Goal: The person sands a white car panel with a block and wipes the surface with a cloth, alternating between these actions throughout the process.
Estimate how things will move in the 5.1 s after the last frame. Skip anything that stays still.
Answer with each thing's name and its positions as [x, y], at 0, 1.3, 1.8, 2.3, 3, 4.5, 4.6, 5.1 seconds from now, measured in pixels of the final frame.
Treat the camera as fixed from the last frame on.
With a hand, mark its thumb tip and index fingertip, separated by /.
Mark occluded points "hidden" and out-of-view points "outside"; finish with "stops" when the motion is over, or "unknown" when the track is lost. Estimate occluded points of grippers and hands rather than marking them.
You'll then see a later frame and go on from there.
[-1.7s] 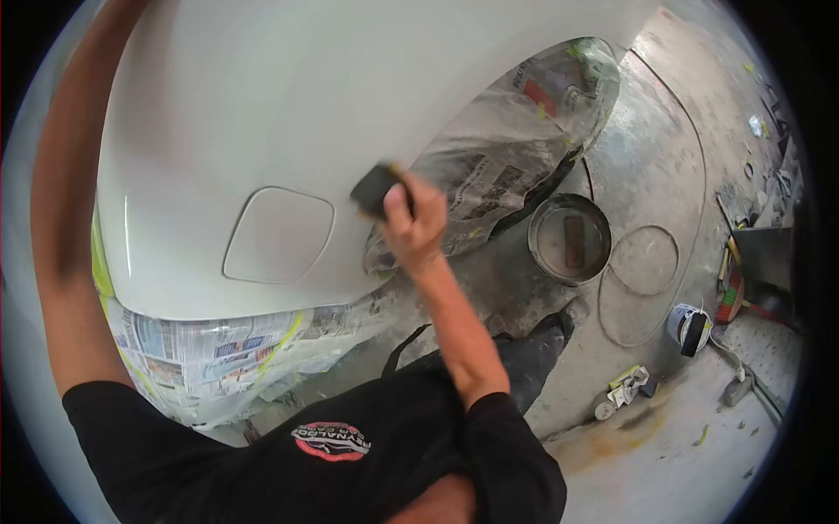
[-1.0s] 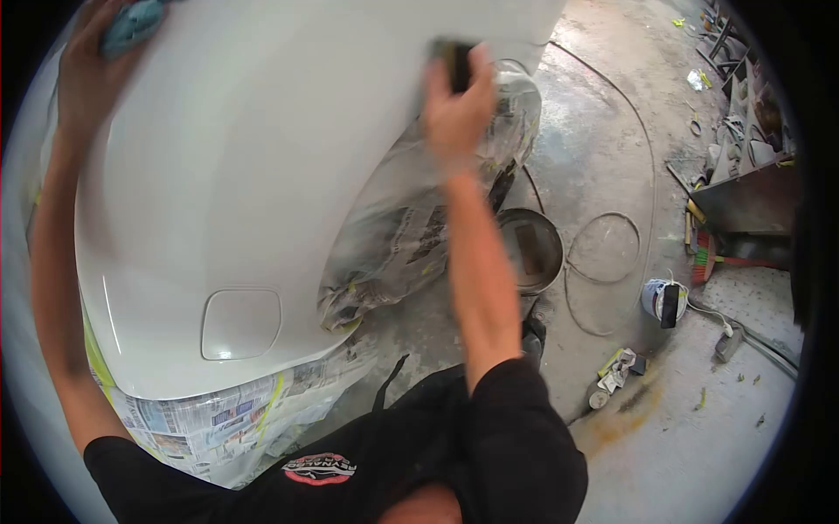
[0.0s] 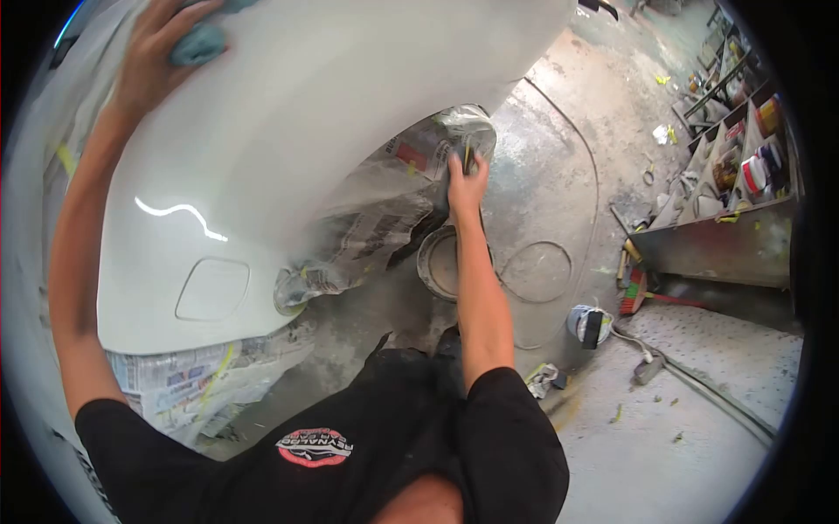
black sanding block: [465, 159] [479, 255] [290, 242] [278, 243] [437, 113] [312, 221] [325, 203] [316, 212]
blue cloth: [199, 42] [255, 263] [120, 156] [131, 115] [147, 89] hidden hidden [116, 126]
left hand: [207, 37]/[213, 3] [265, 279]/[275, 266] [138, 142]/[144, 116] [138, 105]/[148, 79] [134, 106]/[145, 87] [147, 108]/[146, 88] [146, 109]/[146, 89] [145, 106]/[138, 81]
right hand: [455, 159]/[477, 156] [465, 254]/[492, 243] [283, 238]/[308, 228] [285, 233]/[305, 221] [415, 113]/[455, 107] [302, 215]/[338, 199] [311, 204]/[349, 188] [305, 219]/[334, 205]

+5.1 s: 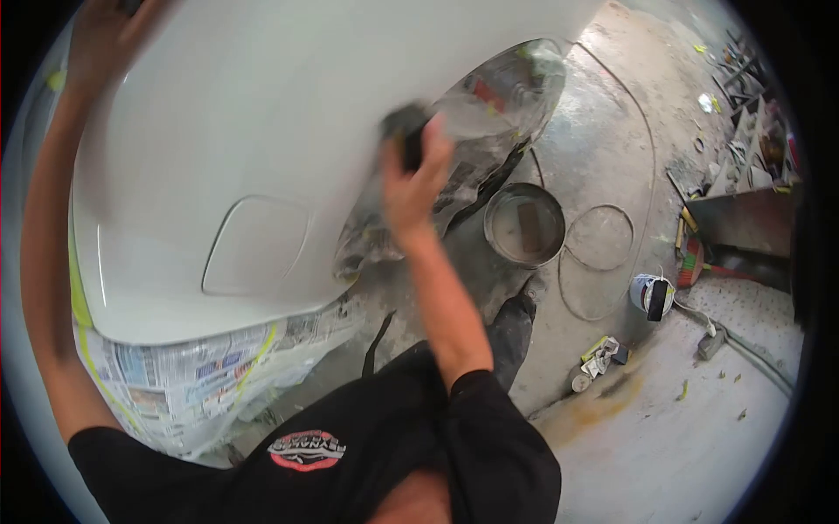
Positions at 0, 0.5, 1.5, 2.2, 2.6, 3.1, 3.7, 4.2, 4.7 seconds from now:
black sanding block: [408, 135] [522, 41] outside outside outside [605, 275] [623, 272] [640, 269] [678, 252]
blue cloth: [128, 5] outside hidden hidden hidden outside [145, 294] [153, 303] [262, 161]
right hand: [388, 147]/[436, 124] [501, 38]/[549, 35] outside outside outside [596, 253]/[607, 244] [610, 333]/[628, 324] [625, 268]/[650, 256] [665, 252]/[681, 244]

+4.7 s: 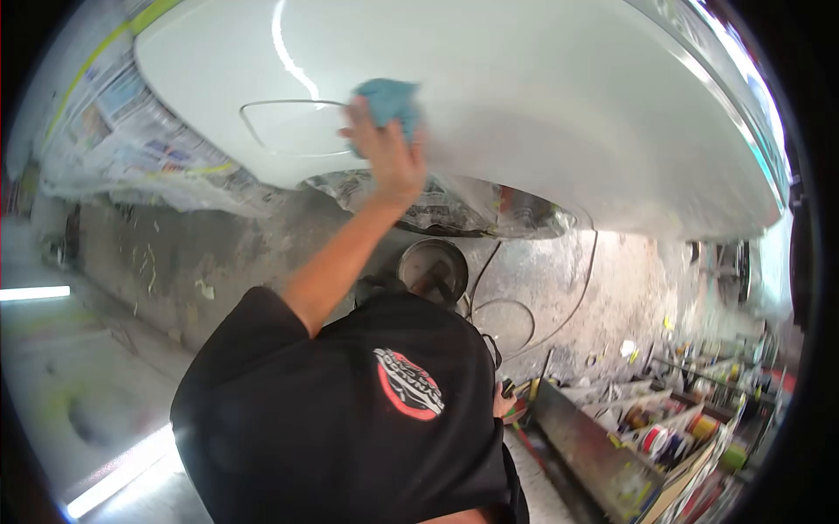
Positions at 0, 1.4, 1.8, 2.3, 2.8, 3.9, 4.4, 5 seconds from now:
black sanding block: [506, 390] hidden hidden hidden [543, 369] [640, 207] [635, 205] [592, 167]
blue cloth: [388, 110] [290, 157] [325, 147] [401, 171] [444, 222] [640, 60] [659, 57] [663, 62]
left hand: [421, 136]/[393, 107] [306, 161]/[262, 145] [337, 156]/[271, 118] [410, 184]/[359, 132] [465, 219]/[449, 206] [637, 61]/[675, 72] [670, 84]/[685, 81] [663, 64]/[690, 79]
right hand: [499, 381]/[513, 389] [539, 362]/[550, 364] [542, 363]/[554, 364] [536, 373]/[547, 374] [539, 360]/[551, 360] [634, 191]/[653, 216] [628, 190]/[646, 214] [597, 164]/[635, 188]

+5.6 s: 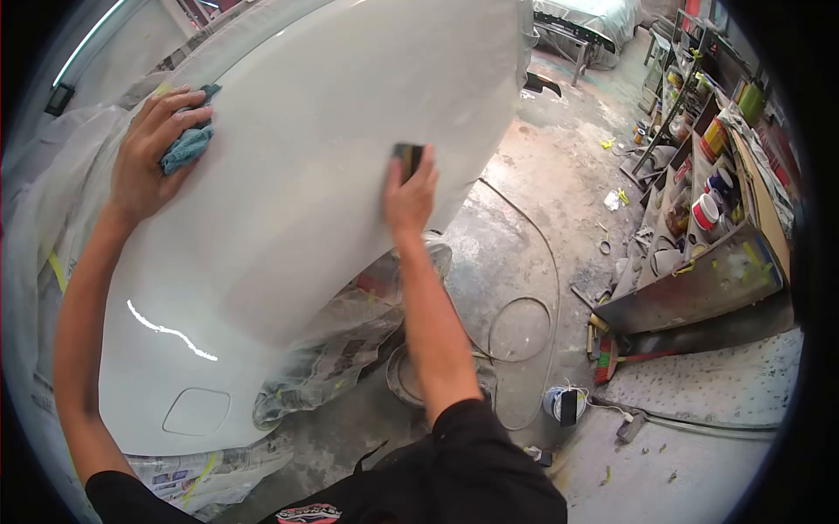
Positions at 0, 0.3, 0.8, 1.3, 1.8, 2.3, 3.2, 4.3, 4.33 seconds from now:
black sanding block: [408, 165] [328, 233] [313, 225] [390, 181] [406, 160] [420, 159] [442, 185] [335, 206] [336, 207]
blue cloth: [187, 140] [189, 144] [187, 146] [189, 142] [189, 142] [189, 143] [189, 143] [212, 125] [212, 127]
left hand: [191, 143]/[206, 108] [188, 142]/[205, 109] [195, 136]/[214, 106] [192, 138]/[212, 110] [195, 137]/[215, 107] [190, 140]/[211, 111] [195, 138]/[215, 110] [211, 122]/[234, 91] [210, 123]/[234, 92]
right hand: [386, 168]/[423, 151] [326, 221]/[362, 194] [307, 224]/[340, 195] [376, 182]/[413, 164] [384, 163]/[418, 148] [404, 156]/[434, 149] [429, 181]/[457, 177] [348, 200]/[385, 173] [344, 203]/[380, 174]

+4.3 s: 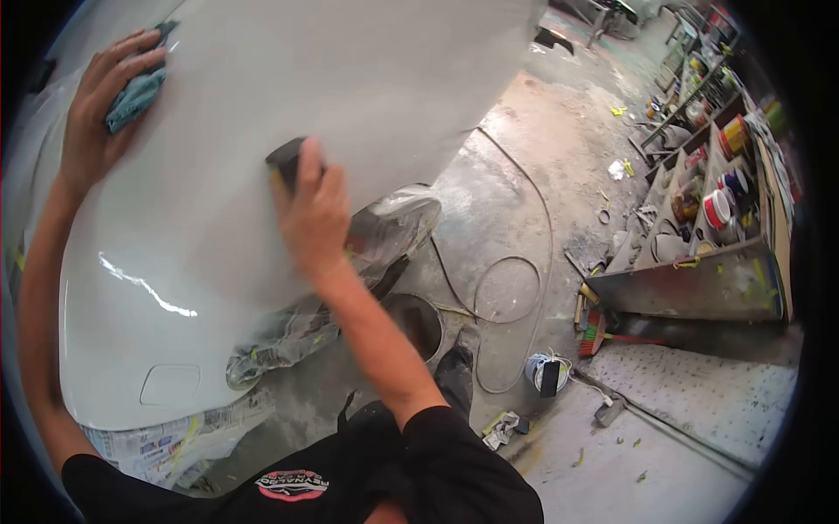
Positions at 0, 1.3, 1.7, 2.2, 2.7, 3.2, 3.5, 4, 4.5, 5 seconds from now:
black sanding block: [291, 166] [387, 124] [429, 132] [408, 139] [374, 168] [371, 181] [433, 132] [403, 134] [326, 143] [340, 133]
left hand: [136, 91]/[157, 52] [141, 87]/[164, 51] [145, 83]/[165, 51] [145, 82]/[167, 50] [142, 82]/[166, 51] [138, 84]/[160, 52] [138, 83]/[159, 51] [139, 84]/[161, 50] [161, 80]/[161, 63] [140, 85]/[160, 50]
right hand: [302, 161]/[344, 126] [373, 123]/[416, 110] [414, 130]/[448, 128] [399, 136]/[438, 133] [375, 157]/[417, 144] [371, 165]/[416, 152] [419, 128]/[450, 128] [391, 130]/[431, 123] [328, 142]/[373, 114] [333, 130]/[384, 100]

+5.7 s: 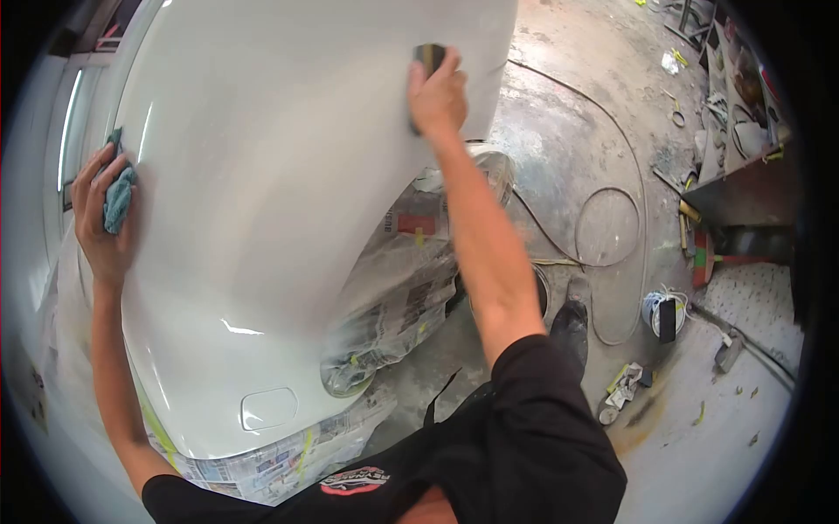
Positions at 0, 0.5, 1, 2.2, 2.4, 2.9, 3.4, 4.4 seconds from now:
black sanding block: [429, 64] [419, 94] [501, 100] [579, 363] [484, 364] [378, 369] [409, 356] hidden
blue cloth: [118, 196] [118, 195] [117, 190] [481, 349] [444, 381] [358, 371] [397, 360] hidden
left hand: [120, 184]/[119, 153] [123, 184]/[118, 152] [126, 195]/[114, 145] [485, 362]/[493, 334] [456, 391]/[457, 375] [352, 371]/[378, 354] [396, 358]/[410, 340] [419, 470]/[414, 474]
right hand: [410, 71]/[450, 57] [401, 99]/[441, 76] [494, 91]/[513, 82] [596, 343]/[574, 342] [525, 318]/[496, 318] [397, 377]/[388, 356] [333, 351]/[341, 300] [335, 115]/[380, 85]

